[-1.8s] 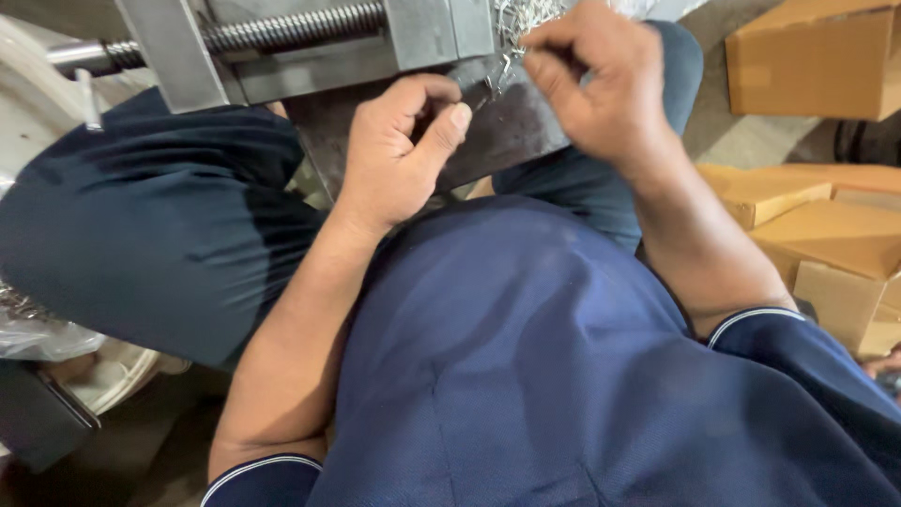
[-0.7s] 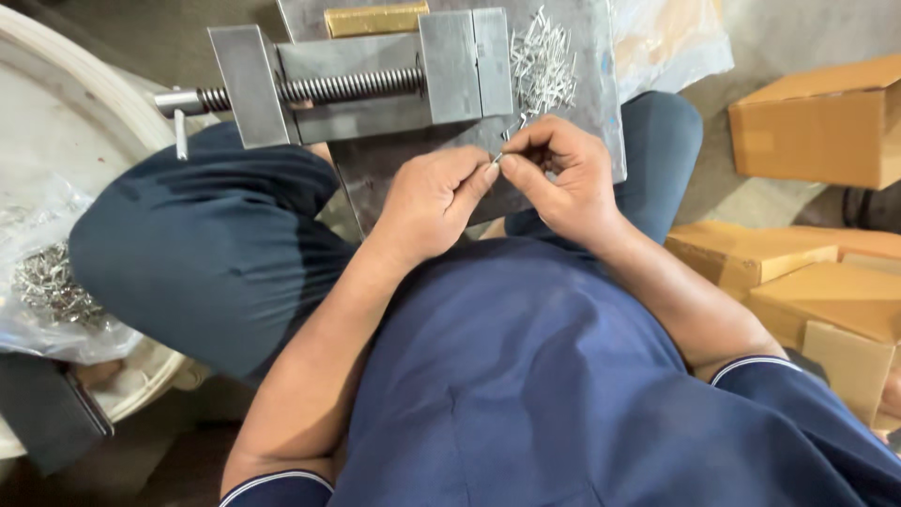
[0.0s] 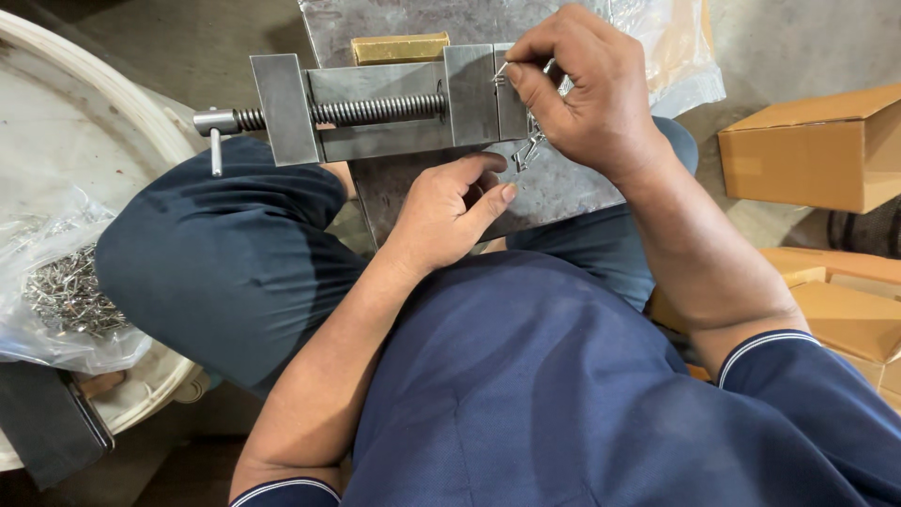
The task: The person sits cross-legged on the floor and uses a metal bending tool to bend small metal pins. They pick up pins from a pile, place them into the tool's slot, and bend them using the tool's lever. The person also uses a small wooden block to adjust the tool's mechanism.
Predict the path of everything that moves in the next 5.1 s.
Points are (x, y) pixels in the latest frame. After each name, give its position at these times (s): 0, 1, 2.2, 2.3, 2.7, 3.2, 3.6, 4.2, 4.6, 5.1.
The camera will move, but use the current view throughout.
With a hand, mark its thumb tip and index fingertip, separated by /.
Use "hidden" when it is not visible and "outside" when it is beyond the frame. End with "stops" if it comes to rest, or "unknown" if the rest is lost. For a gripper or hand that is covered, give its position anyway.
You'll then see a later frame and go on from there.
small metal pin: hidden hidden hidden hidden (511, 189) (525, 149) (501, 68) hidden hidden hidden
left hand: (510, 192)/(503, 168) (509, 193)/(500, 167) (496, 195)/(494, 170) (498, 195)/(496, 170) (509, 203)/(507, 190) (503, 194)/(500, 181) (509, 197)/(499, 173) (509, 195)/(500, 171) (498, 198)/(493, 180) (499, 198)/(494, 171)
right hand: (520, 67)/(526, 65) (517, 74)/(514, 65) (519, 179)/(528, 174) (518, 179)/(530, 177) (530, 177)/(529, 184) (536, 159)/(538, 154) (511, 68)/(525, 67) (545, 92)/(552, 72) (544, 180)/(550, 170) (529, 172)/(536, 168)

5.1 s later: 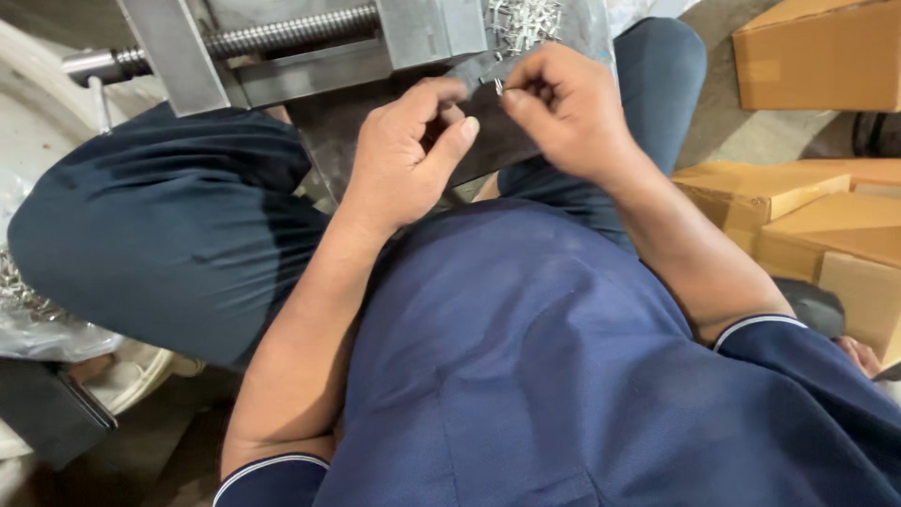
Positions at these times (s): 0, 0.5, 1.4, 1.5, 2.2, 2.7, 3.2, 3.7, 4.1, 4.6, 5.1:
small metal pin: (498, 87) (479, 111) (473, 97) (472, 94) (477, 93) outside outside outside outside outside outside
left hand: (470, 126)/(463, 94) (468, 113)/(468, 128) (459, 101)/(463, 121) (456, 97)/(462, 116) (466, 102)/(468, 112) (459, 97)/(459, 112) (461, 99)/(463, 112) (460, 101)/(461, 113) (460, 101)/(461, 113) (458, 106)/(460, 120) (456, 102)/(457, 119)
right hand: (507, 92)/(515, 87) (500, 98)/(494, 99) (492, 99)/(490, 95) (490, 95)/(488, 88) (499, 88)/(499, 82) outside outside outside outside (497, 25)/outside (452, 22)/outside

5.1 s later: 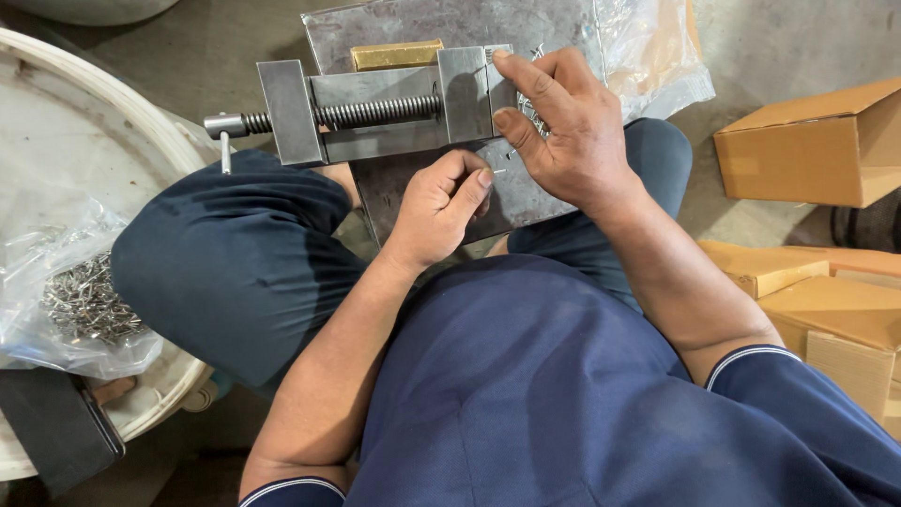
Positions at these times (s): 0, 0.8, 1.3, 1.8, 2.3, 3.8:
small metal pin: (498, 172) (505, 146) (492, 67) hidden hidden hidden
left hand: (489, 175)/(487, 188) (479, 176)/(488, 183) (498, 185)/(498, 172) (491, 187)/(492, 172) (482, 183)/(484, 170) (503, 187)/(501, 174)
right hand: (494, 116)/(501, 55) (511, 145)/(518, 139) (507, 67)/(511, 64) (543, 122)/(547, 117) (510, 167)/(510, 154) (509, 82)/(511, 74)

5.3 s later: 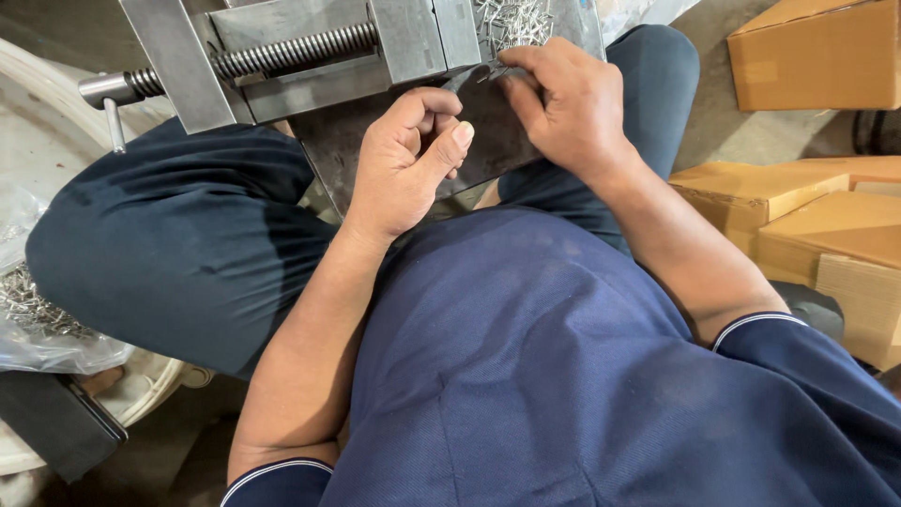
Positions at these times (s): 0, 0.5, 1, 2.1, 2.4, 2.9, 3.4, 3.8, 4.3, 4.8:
small metal pin: (493, 76) (488, 129) (476, 125) hidden hidden hidden hidden hidden hidden hidden
small metal pin: hidden hidden hidden hidden hidden hidden (500, 102) (485, 113) (495, 30) outside
left hand: (468, 132)/(464, 113) (477, 126)/(471, 115) (465, 126)/(473, 147) (467, 124)/(466, 106) (454, 132)/(452, 109) (444, 128)/(445, 107) (462, 128)/(462, 107) (478, 130)/(480, 118) (465, 122)/(472, 110) (481, 131)/(480, 108)
right hand: (508, 81)/(509, 61) (498, 138)/(504, 129) (482, 130)/(487, 120) outside (510, 121)/(511, 74) (532, 105)/(530, 94) (506, 104)/(514, 97) (510, 100)/(508, 110) (506, 28)/(513, 21) outside

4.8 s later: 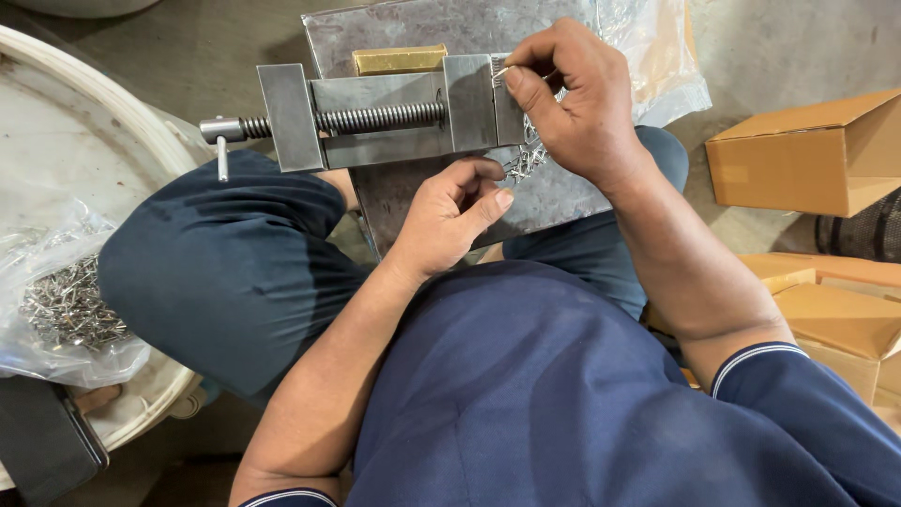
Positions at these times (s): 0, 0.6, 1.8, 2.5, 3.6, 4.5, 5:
small metal pin: hidden hidden (528, 170) (505, 186) (503, 189) (496, 86) hidden
left hand: (507, 199)/(505, 181) (497, 197)/(495, 181) (503, 199)/(499, 181) (503, 200)/(499, 196) (506, 198)/(504, 205) (496, 189)/(495, 177) (494, 185)/(491, 170)
right hand: (509, 72)/(521, 70) (556, 130)/(563, 132) (535, 174)/(535, 162) (518, 193)/(521, 183) (511, 209)/(514, 189) (514, 88)/(517, 84) (537, 101)/(534, 84)

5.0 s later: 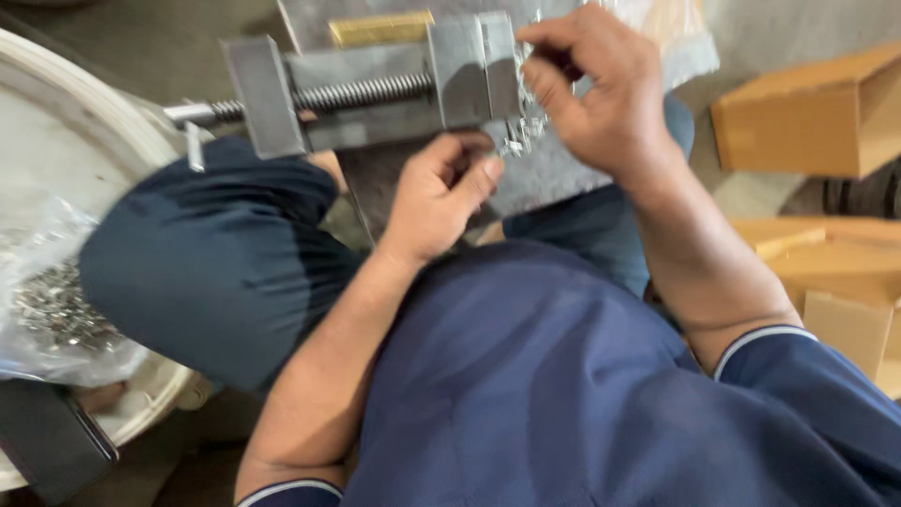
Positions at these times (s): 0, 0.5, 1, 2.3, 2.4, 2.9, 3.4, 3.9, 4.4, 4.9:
small metal pin: hidden hidden (528, 153) (513, 161) (508, 170) (495, 167) (498, 167) (501, 164) (496, 58) (491, 53)
left hand: (495, 162)/(492, 146) (487, 168)/(486, 148) (498, 171)/(495, 154) (489, 155)/(489, 174) (485, 154)/(488, 169) (487, 146)/(495, 154) (485, 156)/(494, 170) stops
right hand: (539, 68)/(535, 49) (536, 162)/(538, 151) (534, 154)/(536, 147) (536, 153)/(527, 148) (530, 158)/(523, 151) (504, 182)/(502, 166) (534, 197)/(514, 175) (509, 168)/(508, 157) (515, 60)/(518, 56) (510, 54)/(510, 49)

